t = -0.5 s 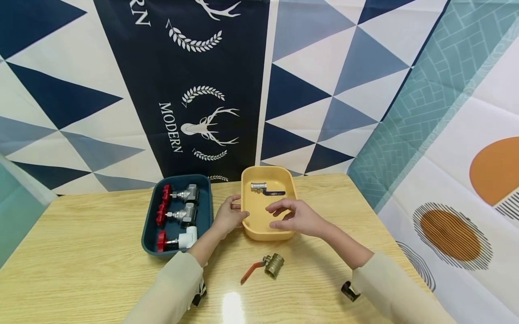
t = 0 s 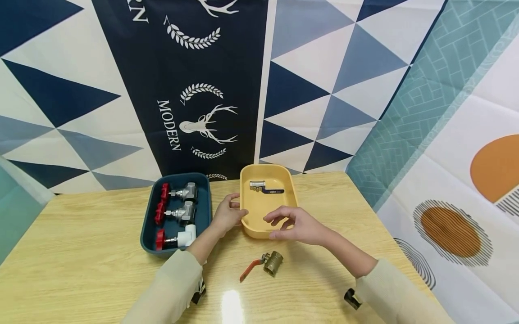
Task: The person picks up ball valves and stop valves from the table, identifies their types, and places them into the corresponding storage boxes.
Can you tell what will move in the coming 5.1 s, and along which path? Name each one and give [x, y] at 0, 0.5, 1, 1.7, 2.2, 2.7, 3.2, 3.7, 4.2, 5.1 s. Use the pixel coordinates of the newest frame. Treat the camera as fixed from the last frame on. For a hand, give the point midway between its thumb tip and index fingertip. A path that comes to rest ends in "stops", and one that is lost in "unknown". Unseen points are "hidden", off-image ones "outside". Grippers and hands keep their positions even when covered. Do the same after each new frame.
right hand: [276, 229] [274, 245] [273, 254] [271, 264] [268, 268] [268, 270] [271, 270] [272, 270] [273, 270] [275, 265]

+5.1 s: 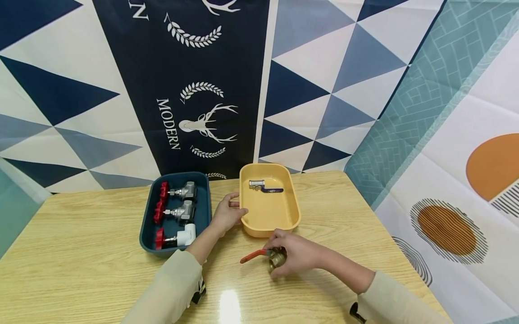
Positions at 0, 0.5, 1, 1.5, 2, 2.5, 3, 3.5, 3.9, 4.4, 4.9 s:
brass ball valve with red lever: [274, 257] [278, 250] [283, 240] [287, 229] [289, 223] [288, 215] [285, 211] [283, 207] [283, 205] stops
right hand: [275, 264] [278, 256] [283, 246] [286, 235] [288, 227] [288, 220] [286, 216] [285, 211] [286, 208] stops

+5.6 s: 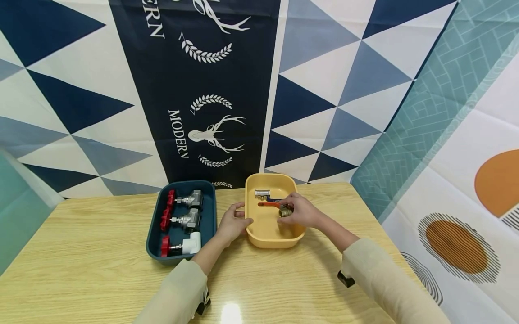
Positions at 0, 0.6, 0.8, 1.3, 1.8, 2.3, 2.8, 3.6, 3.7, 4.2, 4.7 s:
brass ball valve with red lever: [283, 210] [280, 209] [278, 209] [276, 206] stops

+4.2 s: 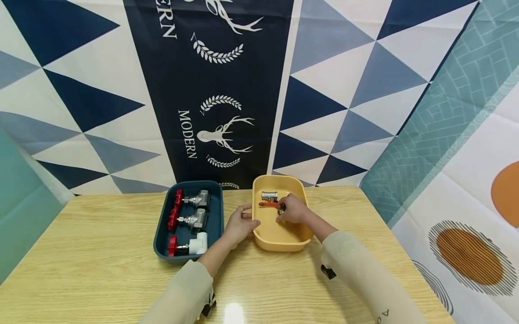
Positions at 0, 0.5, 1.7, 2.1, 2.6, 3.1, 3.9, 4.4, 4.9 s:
left hand: [264, 213] [264, 214] [264, 215] [262, 222] [259, 235] [247, 251] [212, 264] [200, 271] [196, 273]
right hand: [286, 214] [286, 214] [299, 199] [307, 195] [311, 200] stops

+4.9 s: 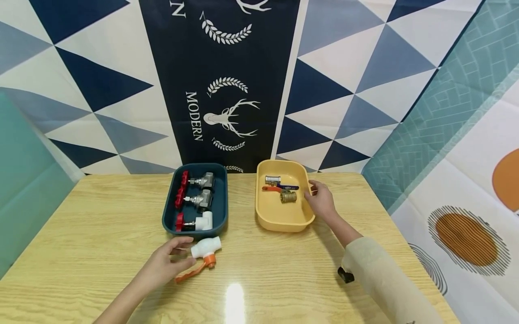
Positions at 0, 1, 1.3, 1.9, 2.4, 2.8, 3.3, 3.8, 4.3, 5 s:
white plastic ball valve with orange lever: [207, 251] [207, 251] [207, 251] [206, 248] [209, 248] [212, 249] [213, 248] [220, 247] [233, 243] [250, 223]
left hand: [203, 250] [213, 250] [216, 252] [218, 254] [220, 254] [219, 253] [222, 253] [228, 250] [239, 244] [254, 225]

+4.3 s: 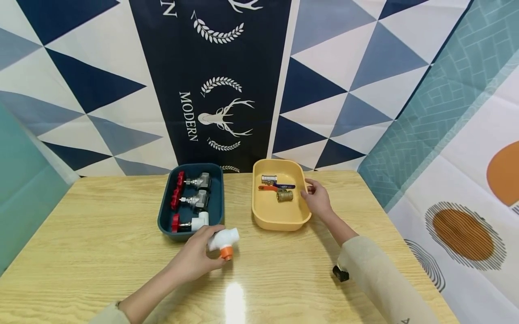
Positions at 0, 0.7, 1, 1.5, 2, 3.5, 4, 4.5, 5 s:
white plastic ball valve with orange lever: [225, 242] [240, 223] [245, 218] [250, 211] [256, 205] [273, 197] [276, 195] [282, 193] [286, 194]
left hand: [235, 244] [250, 225] [254, 220] [260, 213] [266, 208] [282, 199] [285, 198] [291, 195] [295, 196]

